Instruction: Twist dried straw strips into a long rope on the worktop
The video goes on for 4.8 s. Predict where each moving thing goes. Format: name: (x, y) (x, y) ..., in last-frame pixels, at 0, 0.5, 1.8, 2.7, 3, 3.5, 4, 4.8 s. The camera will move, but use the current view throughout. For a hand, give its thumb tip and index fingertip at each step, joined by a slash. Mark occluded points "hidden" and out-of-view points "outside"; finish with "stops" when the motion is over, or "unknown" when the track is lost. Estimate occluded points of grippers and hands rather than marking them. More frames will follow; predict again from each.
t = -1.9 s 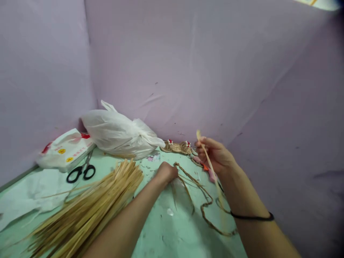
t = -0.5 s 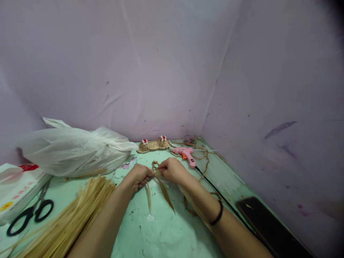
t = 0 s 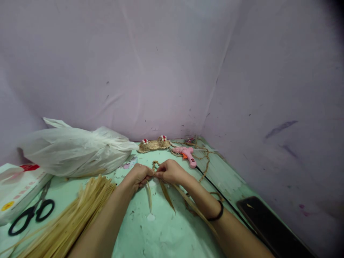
dried straw strip: (189, 201) (190, 207) (153, 217) (153, 219) (153, 221) (153, 223) (141, 232) (130, 229)

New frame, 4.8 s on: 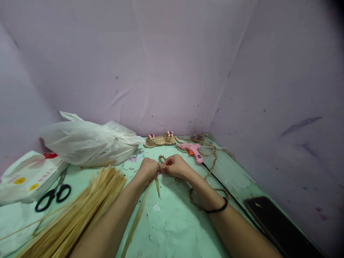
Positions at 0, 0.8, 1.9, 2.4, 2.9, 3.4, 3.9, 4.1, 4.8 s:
dried straw strip: (138, 215) (141, 210) hidden (164, 212) (167, 212) (171, 212) (174, 211) (183, 209) (182, 205)
right hand: (165, 169)/(163, 170) (163, 162)/(164, 167) (165, 171)/(163, 169) stops

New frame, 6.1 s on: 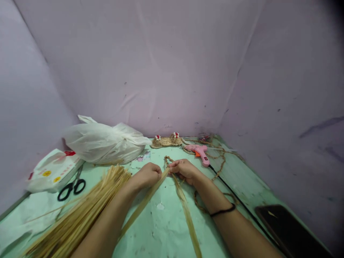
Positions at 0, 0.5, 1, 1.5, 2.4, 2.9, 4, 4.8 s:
dried straw strip: (144, 203) (164, 173) (148, 194) (148, 193) (145, 195) (146, 197) (146, 190) (182, 215)
left hand: (159, 178)/(158, 181) (166, 172)/(165, 176) (166, 173)/(165, 174) (167, 171)/(167, 173) (164, 170)/(161, 169) (165, 172)/(165, 173) (161, 174)/(162, 174) (167, 172)/(167, 171)

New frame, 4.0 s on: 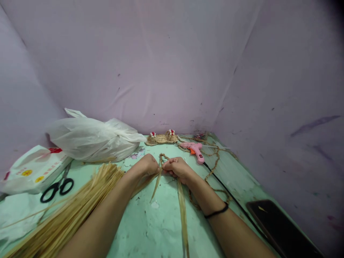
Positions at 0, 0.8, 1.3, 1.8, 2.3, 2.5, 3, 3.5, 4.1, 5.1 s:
dried straw strip: (183, 211) (183, 207) (184, 206) (189, 206) (189, 204) (189, 206) (156, 199) (153, 206) (158, 218) (161, 217)
dried straw strip: (140, 189) (177, 213) (180, 211) (183, 211) (187, 214) (187, 218) (192, 199) (182, 203) (183, 212) (186, 214)
left hand: (156, 172)/(157, 172) (162, 170)/(163, 169) (163, 169)/(160, 163) (161, 171)/(158, 169) (161, 170)/(153, 169) (158, 170)/(155, 169) (158, 173)/(159, 174) (155, 172)/(157, 175) (105, 173)/(107, 174) (126, 157)/(124, 156)
right hand: (164, 168)/(163, 169) (165, 168)/(163, 168) (165, 168)/(165, 168) (164, 168)/(163, 170) (166, 175)/(162, 179) (163, 175)/(161, 180) (160, 170)/(160, 172) (162, 171)/(161, 172) stops

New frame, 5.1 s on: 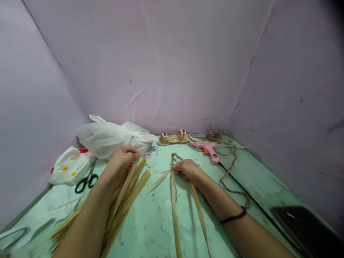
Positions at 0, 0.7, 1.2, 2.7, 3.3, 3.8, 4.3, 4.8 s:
dried straw strip: (175, 213) (174, 215) (174, 215) (176, 204) (177, 207) (177, 208) (176, 209) (176, 211)
dried straw strip: (200, 213) (198, 213) (199, 215) (199, 204) (200, 208) (200, 209) (198, 208) (205, 212)
dried straw strip: (124, 190) (107, 203) (149, 196) (150, 201) (152, 198) (155, 202) (191, 208) (193, 190)
left hand: (140, 155)/(139, 155) (124, 175)/(122, 176) (154, 182)/(153, 184) (165, 172)/(167, 174) (171, 170)/(170, 173) (172, 173)/(170, 175) (175, 170)/(175, 172) (176, 170)/(177, 172)

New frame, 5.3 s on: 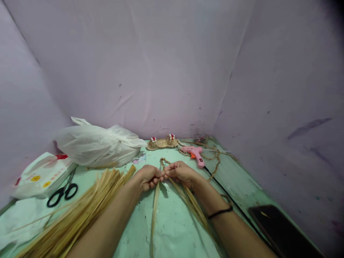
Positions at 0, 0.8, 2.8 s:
dried straw strip: (154, 215) hidden (149, 243)
dried straw strip: (198, 211) (190, 205) hidden

